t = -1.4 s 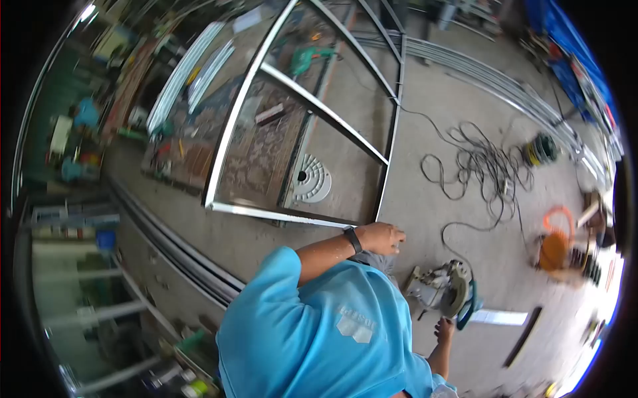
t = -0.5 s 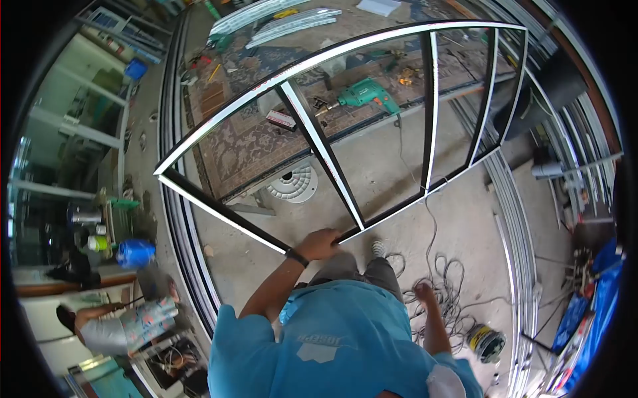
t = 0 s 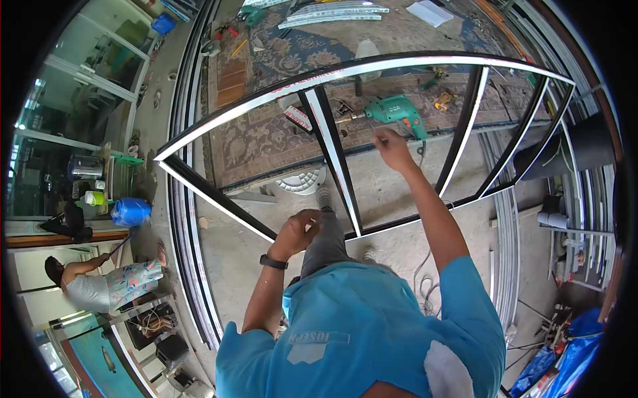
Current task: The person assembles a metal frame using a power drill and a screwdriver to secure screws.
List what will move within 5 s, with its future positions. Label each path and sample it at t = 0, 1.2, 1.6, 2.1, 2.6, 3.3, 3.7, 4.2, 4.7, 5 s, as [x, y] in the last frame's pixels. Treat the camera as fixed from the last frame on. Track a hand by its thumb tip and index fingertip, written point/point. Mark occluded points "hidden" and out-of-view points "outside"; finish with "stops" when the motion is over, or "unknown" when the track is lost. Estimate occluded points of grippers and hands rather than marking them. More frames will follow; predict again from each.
large black and white aluminum frame: [364, 65] [364, 65] [336, 63] [332, 62] [330, 61] [324, 59] [321, 60] [321, 63] [320, 64] [320, 70]
black and white aluminum crossbar: [334, 159] [342, 155] [340, 149] [341, 150] [340, 150] [342, 148] [343, 148] [344, 148] stops
left hand: [321, 226]/[319, 215] [330, 98]/[320, 90] [330, 93]/[323, 86] [327, 89]/[321, 86] [329, 89]/[324, 84] [328, 85]/[323, 81] [328, 87]/[322, 82] [329, 88]/[322, 82] [328, 86]/[322, 81] [331, 94]/[324, 87]
right hand: [374, 139]/[376, 134] [367, 99]/[362, 105] [354, 51]/[345, 46] [352, 48]/[344, 40] [347, 44]/[343, 39] [327, 48]/[324, 49] [309, 62]/[303, 56] [308, 62]/[307, 61] [309, 66]/[312, 64] [310, 67]/[310, 64]

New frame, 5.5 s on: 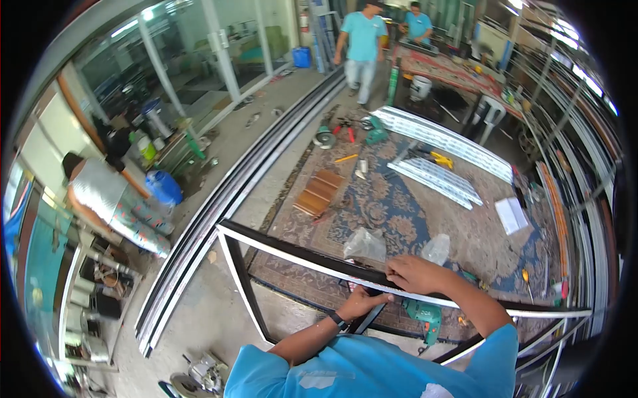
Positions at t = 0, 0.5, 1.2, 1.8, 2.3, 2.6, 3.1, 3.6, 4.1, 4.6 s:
left hand: [390, 298]/[391, 287] [390, 297]/[392, 284] [390, 298]/[390, 286] [390, 298]/[389, 285] [391, 298]/[393, 283] [390, 298]/[391, 283] [392, 297]/[391, 284] [391, 297]/[389, 284] [389, 294]/[391, 281] [372, 286]/[379, 278]
right hand: [391, 279]/[393, 273] [387, 280]/[390, 275] [387, 280]/[395, 274] [386, 278]/[391, 275] [386, 279]/[395, 277] [385, 279]/[396, 278] [388, 279]/[393, 271] [388, 283]/[395, 275] [398, 306]/[402, 283] [399, 308]/[395, 286]

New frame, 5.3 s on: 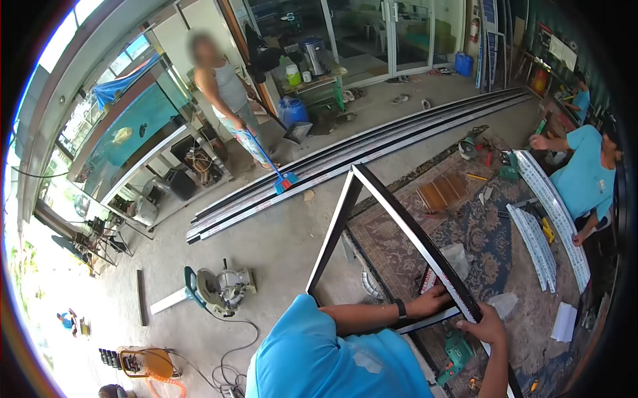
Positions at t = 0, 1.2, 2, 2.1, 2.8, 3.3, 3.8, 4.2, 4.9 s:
large black and white aluminum frame: [465, 301] [455, 304] [455, 326] [454, 322] [451, 317] [449, 320] [447, 321] [445, 322] [441, 328]
black and white aluminum crossbar: [429, 319] [427, 317] [409, 328] [410, 328] hidden hidden hidden hidden hidden
left hand: [451, 296]/[457, 294] [448, 314]/[452, 306] [437, 332]/[444, 316] [438, 332]/[445, 316] [439, 337]/[446, 318] [435, 341]/[441, 325] [433, 341]/[439, 327] [433, 342]/[436, 330] [423, 348]/[428, 334]
right hand: [460, 326]/[466, 308] [458, 323]/[472, 301] [452, 330]/[466, 306] [456, 322]/[465, 307] [458, 318]/[460, 313] [458, 319]/[461, 319] [456, 320]/[461, 316] [451, 321]/[458, 319] [449, 327]/[451, 323]

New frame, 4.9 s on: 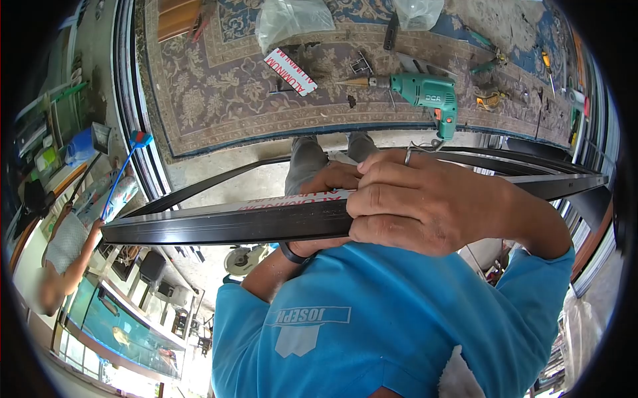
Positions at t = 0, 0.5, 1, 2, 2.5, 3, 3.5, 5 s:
large black and white aluminum frame: [364, 214] [369, 212] [391, 193] [353, 109] stops
black and white aluminum crossbar: hidden hidden hidden [281, 194] [266, 150] [272, 138] [271, 115] [271, 115]
green power drill: [423, 92] [423, 92] [423, 92] [423, 92] [411, 93] [425, 139] [393, 247] [360, 172]
left hand: [375, 225]/[364, 187] [378, 231]/[362, 180] [375, 226]/[361, 170] [291, 217]/[258, 209] [242, 157]/[220, 151] [251, 151]/[204, 156] [405, 260]/[366, 252] [365, 206]/[357, 166]
right hand: [372, 237]/[369, 218] [384, 219]/[387, 207] [402, 179]/[415, 164] [429, 187]/[420, 176] [417, 114]/[410, 72] [423, 159]/[433, 128] [379, 274]/[402, 273] [331, 177]/[336, 162]

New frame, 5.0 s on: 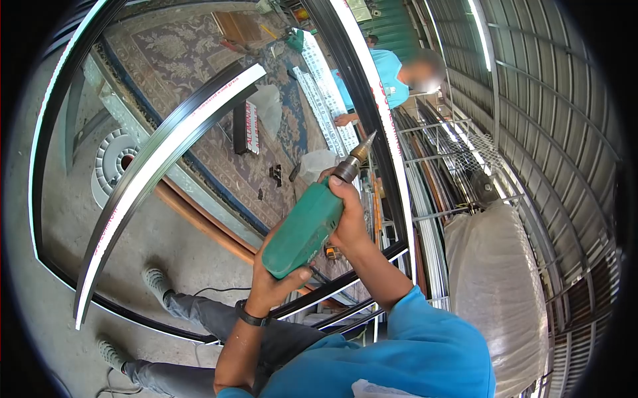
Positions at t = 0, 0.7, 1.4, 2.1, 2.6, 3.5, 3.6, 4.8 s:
large black and white aluminum frame: [387, 144] [387, 144] [387, 144] [387, 144] [387, 144] [387, 144] [387, 144] [369, 140]
green power drill: [305, 227] [300, 221] [300, 221] [290, 215] [286, 214] [276, 211] [278, 211] [283, 223]
left hand: [309, 273]/[293, 228] [303, 261]/[289, 224] [301, 258]/[287, 219] [290, 250]/[274, 217] [286, 246]/[270, 211] [276, 243]/[260, 210] [276, 243]/[262, 212] [279, 259]/[269, 228]
right hand: [334, 178]/[323, 179] [327, 174]/[318, 176] [326, 173]/[319, 174] [316, 168]/[310, 168] [311, 168]/[305, 169] [299, 165]/[294, 167] [307, 166]/[300, 168] [349, 159]/[365, 137]

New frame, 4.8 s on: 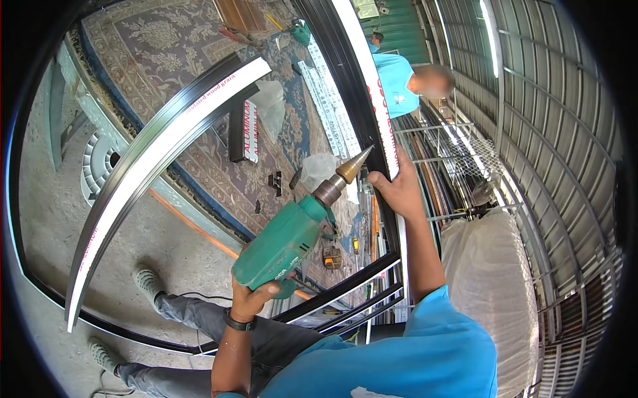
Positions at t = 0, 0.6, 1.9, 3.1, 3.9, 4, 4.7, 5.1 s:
large black and white aluminum frame: [385, 154] [385, 153] [407, 175] [407, 175] [405, 185] [400, 181] [376, 165] [405, 173]
black and white aluminum crossbar: [143, 159] [143, 159] [143, 159] [149, 211] [420, 309] [396, 289] [331, 219] [287, 179]
green power drill: [283, 242] [292, 244] [283, 312] [337, 231] stops
left hand: [279, 287]/[267, 249] [292, 282]/[268, 246] [310, 353]/[274, 324] [237, 143]/[204, 57] [491, 192]/[494, 134] [469, 187]/[472, 133] [386, 181]/[380, 145] [357, 155]/[352, 127]
right hand: [363, 177]/[380, 150] [359, 183]/[380, 147] [344, 314]/[300, 299] [336, 214]/[330, 216] [409, 198]/[422, 162] [402, 197]/[413, 164] [382, 175]/[382, 150] [408, 225]/[403, 214]

